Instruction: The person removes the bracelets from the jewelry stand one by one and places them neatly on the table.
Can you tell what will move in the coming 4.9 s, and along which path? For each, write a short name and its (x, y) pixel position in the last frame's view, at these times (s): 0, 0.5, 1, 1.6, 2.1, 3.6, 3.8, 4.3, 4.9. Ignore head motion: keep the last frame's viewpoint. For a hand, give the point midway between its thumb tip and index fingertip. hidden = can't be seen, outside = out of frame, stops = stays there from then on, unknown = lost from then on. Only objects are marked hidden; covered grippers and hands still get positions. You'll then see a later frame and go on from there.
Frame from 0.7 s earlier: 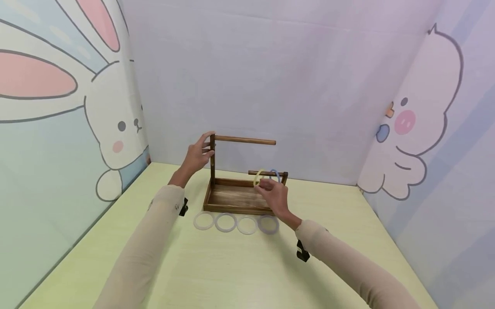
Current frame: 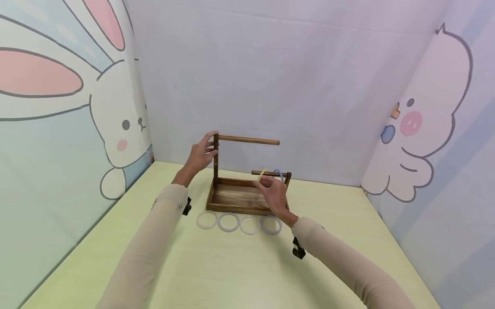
yellow bracelet: (261, 177) (261, 176) (253, 177) (243, 182) (235, 193) (214, 230) (213, 234) (213, 237) (213, 240)
right hand: (256, 182) (258, 182) (258, 180) (250, 184) (241, 194) (221, 227) (221, 229) (221, 234) (221, 236)

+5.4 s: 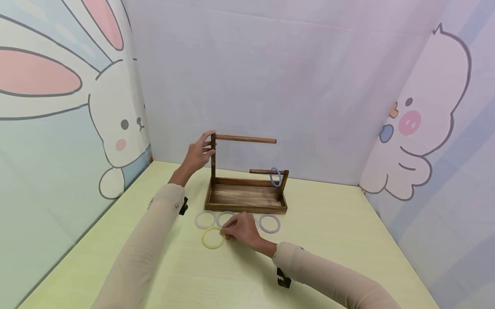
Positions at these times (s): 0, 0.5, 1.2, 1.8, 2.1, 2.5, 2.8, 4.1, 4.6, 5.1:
blue bracelet: (275, 177) (275, 177) (275, 177) (275, 177) (275, 177) (275, 178) (276, 177) (267, 178) (261, 177) (255, 176)
right hand: (220, 234) (221, 232) (244, 210) (263, 200) (274, 191) (281, 187) (283, 184) (275, 181) (269, 181) (263, 179)

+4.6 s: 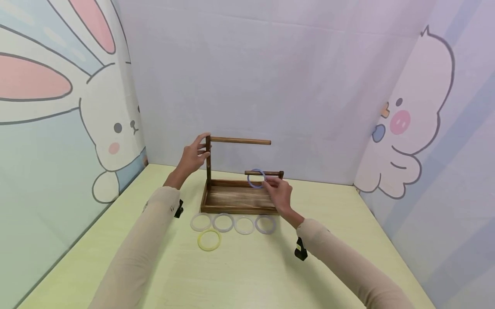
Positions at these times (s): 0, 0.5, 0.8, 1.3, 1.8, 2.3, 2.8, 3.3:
blue bracelet: (256, 179) (250, 177) (248, 178) (244, 186) (240, 204) (234, 225) (233, 236) (234, 240)
right hand: (264, 182) (258, 180) (256, 181) (251, 188) (248, 206) (242, 225) (241, 235) (242, 240)

